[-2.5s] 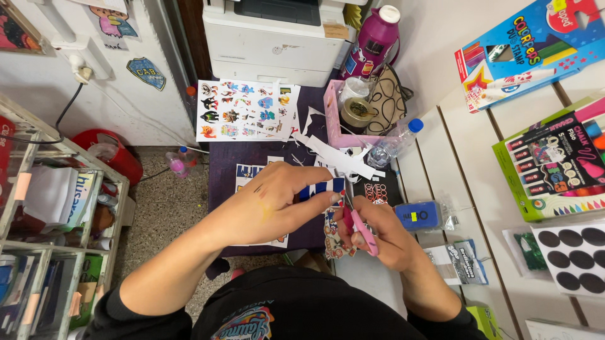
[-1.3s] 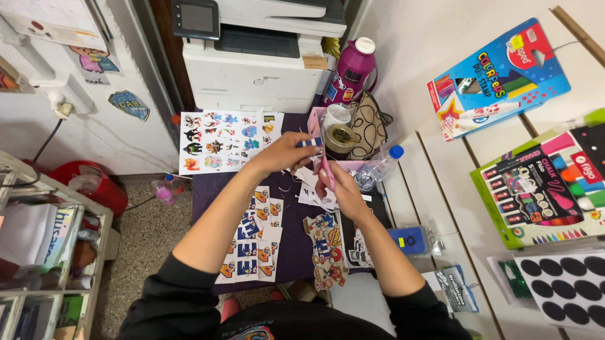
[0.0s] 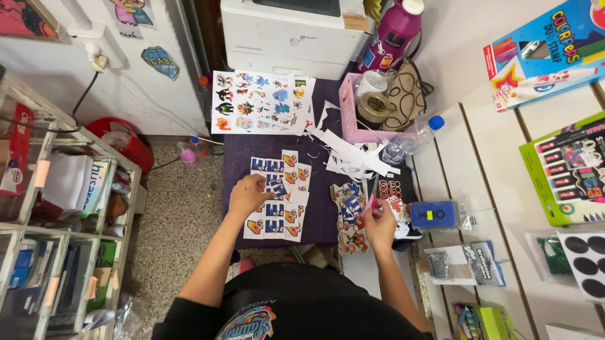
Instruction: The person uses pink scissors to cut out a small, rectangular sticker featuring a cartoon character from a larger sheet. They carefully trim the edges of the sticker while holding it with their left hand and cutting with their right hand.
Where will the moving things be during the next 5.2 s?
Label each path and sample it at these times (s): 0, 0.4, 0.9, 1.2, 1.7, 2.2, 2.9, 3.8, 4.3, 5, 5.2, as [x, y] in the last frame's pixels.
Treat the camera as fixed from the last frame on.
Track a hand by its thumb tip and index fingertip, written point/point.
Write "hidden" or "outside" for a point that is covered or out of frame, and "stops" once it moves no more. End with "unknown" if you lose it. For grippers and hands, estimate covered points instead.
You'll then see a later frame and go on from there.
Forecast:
pink scissors: [372, 200] [375, 205] [342, 195] [331, 163] [334, 152] [330, 153] [330, 195] [335, 197] [336, 199] [335, 195] [342, 197]
blue letter E cartoon sticker: [275, 186] [274, 183] [285, 177] [304, 154] [316, 170] [322, 178] [296, 154] [310, 159] [312, 161] [317, 157] [326, 163]
left hand: [273, 195]/[264, 182] [278, 199]/[270, 179] [285, 178]/[279, 169] [296, 155]/[294, 155] [317, 191]/[315, 177] [320, 194]/[319, 193] [308, 169]/[302, 160] [324, 171]/[321, 182] [325, 172]/[322, 183] [327, 169]/[327, 183] [330, 175]/[326, 191]
right hand: [365, 209]/[369, 200] [372, 215]/[381, 208] [333, 206]/[338, 191] [317, 171]/[325, 163] [322, 159]/[331, 140] [329, 168]/[325, 148] [325, 216]/[313, 198] [331, 210]/[317, 201] [333, 212]/[319, 206] [330, 207]/[320, 203] [337, 210]/[323, 204]

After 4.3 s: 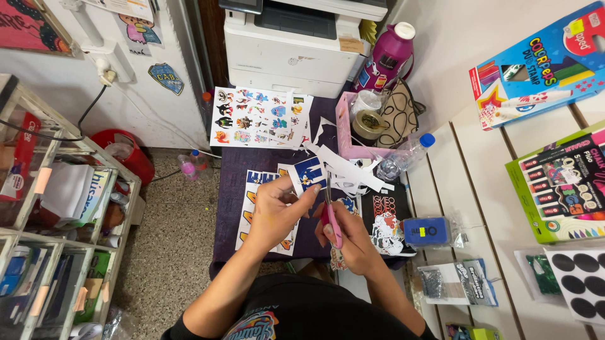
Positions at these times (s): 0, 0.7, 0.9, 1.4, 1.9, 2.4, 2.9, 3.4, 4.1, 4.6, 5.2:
blue letter E cartoon sticker: [309, 174] [313, 170] [322, 176] [323, 184] [326, 184] [323, 183] [324, 183] [325, 182] [324, 189] stops
left hand: [321, 185]/[317, 196] [323, 182]/[322, 196] [325, 188]/[321, 204] [320, 197]/[313, 215] [332, 205]/[323, 208] [324, 188]/[326, 197] [327, 190]/[330, 198] [327, 188]/[330, 194] [321, 185]/[323, 184] [322, 186]/[325, 185] [324, 188]/[327, 187]
right hand: [327, 225]/[313, 218] [325, 220]/[315, 216] [331, 223]/[318, 217] [335, 233]/[322, 227] [338, 233]/[323, 226] [335, 228]/[320, 227] [335, 224]/[321, 226] [334, 222]/[319, 221] stops

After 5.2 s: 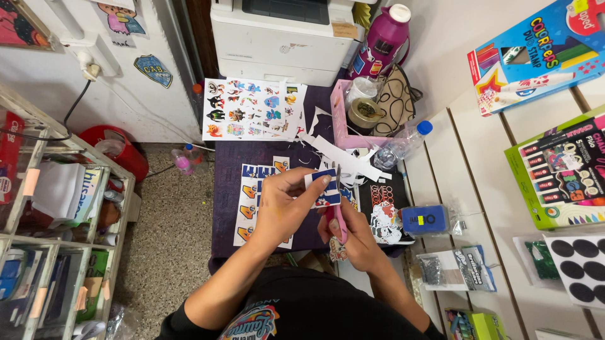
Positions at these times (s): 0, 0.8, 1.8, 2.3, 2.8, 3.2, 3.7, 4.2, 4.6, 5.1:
pink scissors: [337, 208] [350, 204] [368, 151] [390, 181] [359, 223] [361, 222] [363, 220] [362, 204] [352, 167] [362, 158]
blue letter E cartoon sticker: [323, 187] [332, 184] [326, 158] [324, 178] [327, 191] [329, 191] [332, 189] [337, 178] [329, 137] [325, 165]
left hand: [321, 183]/[324, 182] [331, 177]/[333, 179] [332, 164]/[335, 143] [339, 184]/[336, 192] [343, 192]/[332, 207] [346, 192]/[336, 211] [347, 192]/[336, 211] [355, 183]/[348, 197] [341, 148]/[337, 152] [331, 174]/[327, 171]
right hand: [333, 220]/[319, 214] [346, 215]/[330, 212] [349, 158]/[358, 143] [365, 198]/[370, 174] [353, 251]/[340, 224] [355, 246]/[343, 224] [356, 239]/[348, 221] [355, 224]/[348, 215] [345, 179]/[340, 173] [343, 169]/[355, 148]

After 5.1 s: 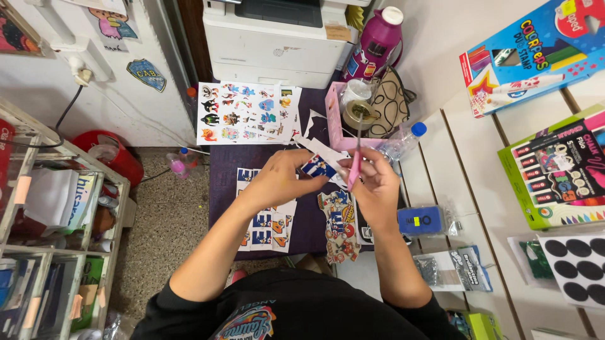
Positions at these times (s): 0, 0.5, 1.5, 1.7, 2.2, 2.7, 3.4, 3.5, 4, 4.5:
pink scissors: [356, 161] [380, 179] [361, 227] [361, 224] [360, 219] [356, 215] [356, 220] [357, 222] [352, 226] [350, 228]
blue letter E cartoon sticker: [320, 169] [324, 164] [338, 188] [339, 185] [339, 181] [337, 182] [338, 191] [338, 192] [330, 202] [330, 204]
left hand: [326, 178]/[322, 175] [325, 181]/[321, 191] [338, 204]/[329, 220] [340, 204]/[329, 220] [339, 199]/[329, 214] [339, 194]/[330, 211] [342, 202]/[331, 220] [340, 212]/[322, 216] [327, 196]/[331, 205] [337, 199]/[327, 220]
right hand: [338, 173]/[350, 151] [361, 197]/[361, 178] [355, 254]/[345, 241] [357, 250]/[344, 237] [354, 239]/[344, 233] [351, 234]/[336, 223] [353, 242]/[337, 231] [353, 241]/[338, 233] [350, 245]/[334, 237] [347, 249]/[333, 239]

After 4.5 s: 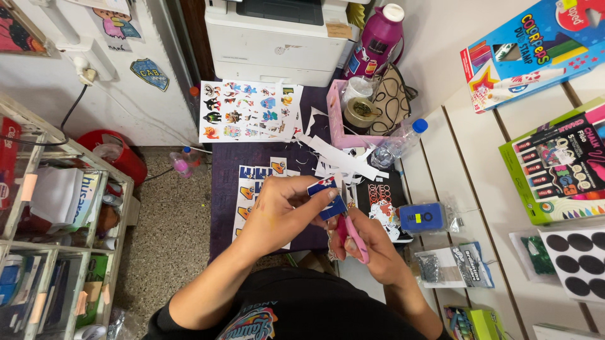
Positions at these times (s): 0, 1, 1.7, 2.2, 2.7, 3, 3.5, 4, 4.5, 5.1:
left hand: [334, 193]/[324, 213] [335, 193]/[316, 216] [337, 189]/[332, 207] [337, 196]/[314, 216] [334, 202]/[326, 217] [337, 197]/[315, 210] [338, 201]/[319, 224] [337, 196]/[321, 214] [337, 197]/[317, 222] [336, 186]/[311, 209]
right hand: [344, 243]/[332, 233] [349, 238]/[329, 231] [344, 230]/[334, 227] [345, 241]/[330, 232] [348, 246]/[330, 236] [342, 241]/[329, 232] [351, 242]/[327, 203] [349, 241]/[332, 228] [345, 240]/[323, 207] [342, 233]/[321, 211]

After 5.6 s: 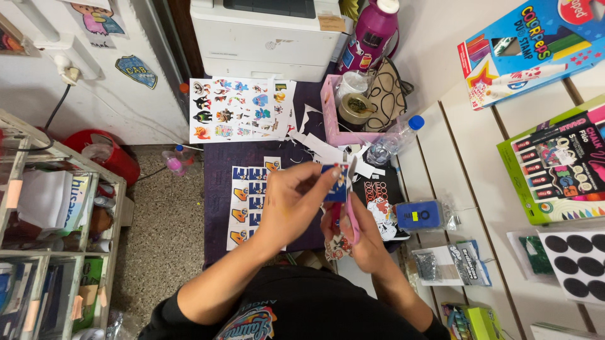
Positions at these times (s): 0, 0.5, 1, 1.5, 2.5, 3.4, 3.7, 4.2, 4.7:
pink scissors: [348, 202] [333, 147] [345, 170] [355, 235] [360, 238] [359, 235] [360, 233] [358, 224] [357, 221]
blue letter E cartoon sticker: [334, 183] [315, 128] [286, 158] [312, 211] [317, 211] [324, 211] [327, 209] [325, 195] [325, 195]
left hand: [332, 173]/[335, 185] [314, 121]/[315, 127] [303, 158]/[300, 145] [332, 217]/[336, 222] [336, 220]/[335, 233] [347, 216]/[314, 225] [348, 215]/[320, 221] [336, 198]/[342, 197] [336, 198]/[348, 193]
right hand: [346, 217]/[322, 210] [324, 151]/[321, 152] [340, 184]/[331, 176] [349, 257]/[336, 231] [356, 256]/[347, 241] [355, 257]/[349, 247] [355, 254]/[352, 245] [354, 244]/[342, 236] [352, 243]/[331, 233]

